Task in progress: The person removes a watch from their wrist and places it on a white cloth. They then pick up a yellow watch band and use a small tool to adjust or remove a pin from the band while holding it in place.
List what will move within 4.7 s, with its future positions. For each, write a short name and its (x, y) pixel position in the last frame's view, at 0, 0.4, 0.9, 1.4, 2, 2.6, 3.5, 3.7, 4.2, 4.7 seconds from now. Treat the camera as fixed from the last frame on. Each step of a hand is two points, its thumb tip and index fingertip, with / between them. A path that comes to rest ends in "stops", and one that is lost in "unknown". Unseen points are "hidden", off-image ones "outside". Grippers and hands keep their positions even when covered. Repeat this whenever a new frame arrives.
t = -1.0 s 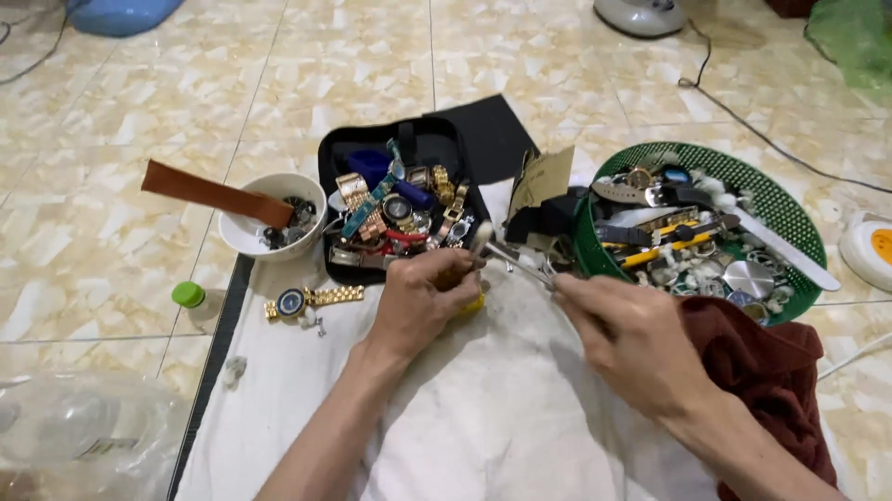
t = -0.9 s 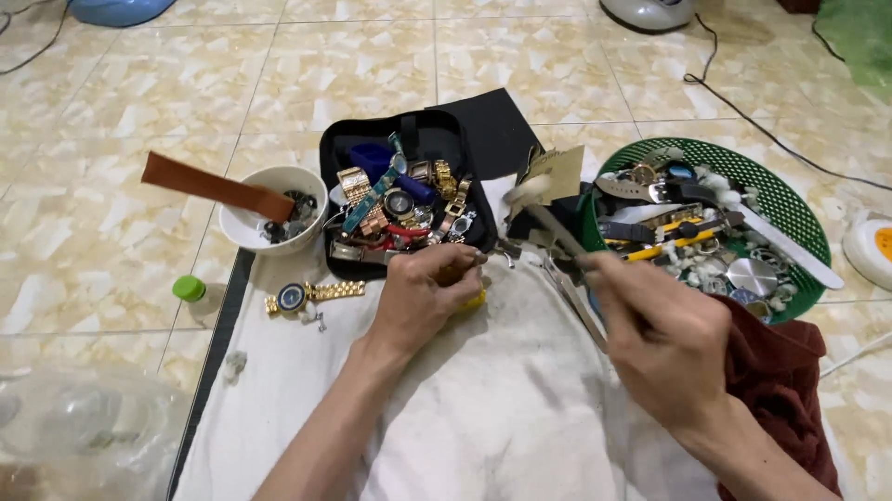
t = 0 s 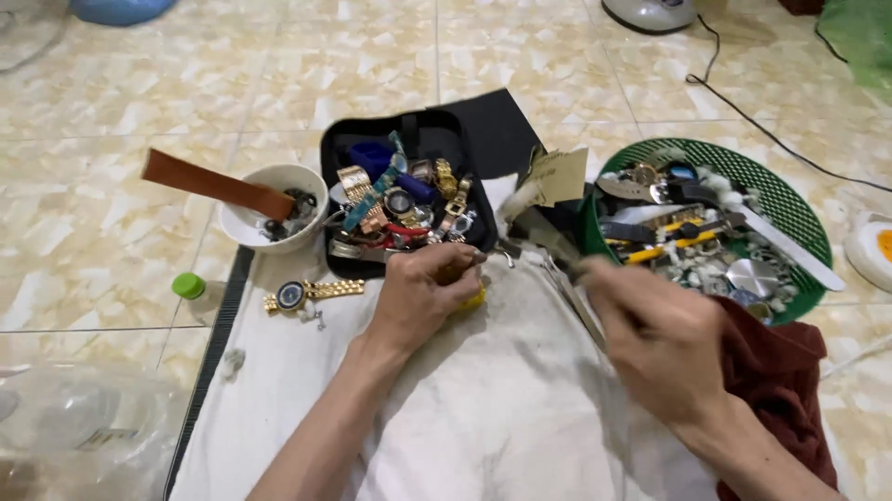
small metal hammer: (553, 238) (564, 220) (550, 245) (527, 259) (573, 217) (523, 263) (522, 276) (524, 278) (515, 264) (505, 247)
left hand: (477, 271)/(481, 259) (475, 274)/(479, 259) (473, 272)/(479, 258) (479, 274)/(482, 259) (471, 272)/(478, 264) (473, 277)/(478, 265) (472, 282)/(468, 267) (468, 282)/(468, 267) (463, 278)/(461, 274) (457, 273)/(461, 275)
right hand: (588, 286)/(577, 278) (595, 272)/(590, 254) (595, 285)/(583, 280) (566, 309)/(556, 289) (603, 259)/(598, 244) (561, 307)/(547, 284) (532, 303)/(537, 297) (510, 290)/(510, 268) (466, 261)/(460, 246) (494, 249)/(489, 238)

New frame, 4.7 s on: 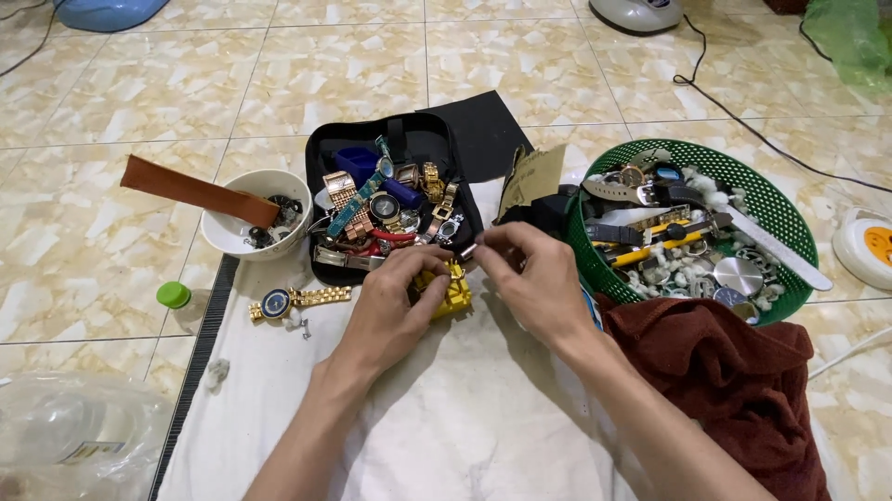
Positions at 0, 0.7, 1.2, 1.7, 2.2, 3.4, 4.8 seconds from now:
right hand: (480, 253)/(475, 241) (486, 282)/(487, 283) (469, 256)/(460, 243) (480, 282)/(479, 275) (484, 294)/(479, 288) (478, 297)/(474, 293) (456, 254)/(452, 245)

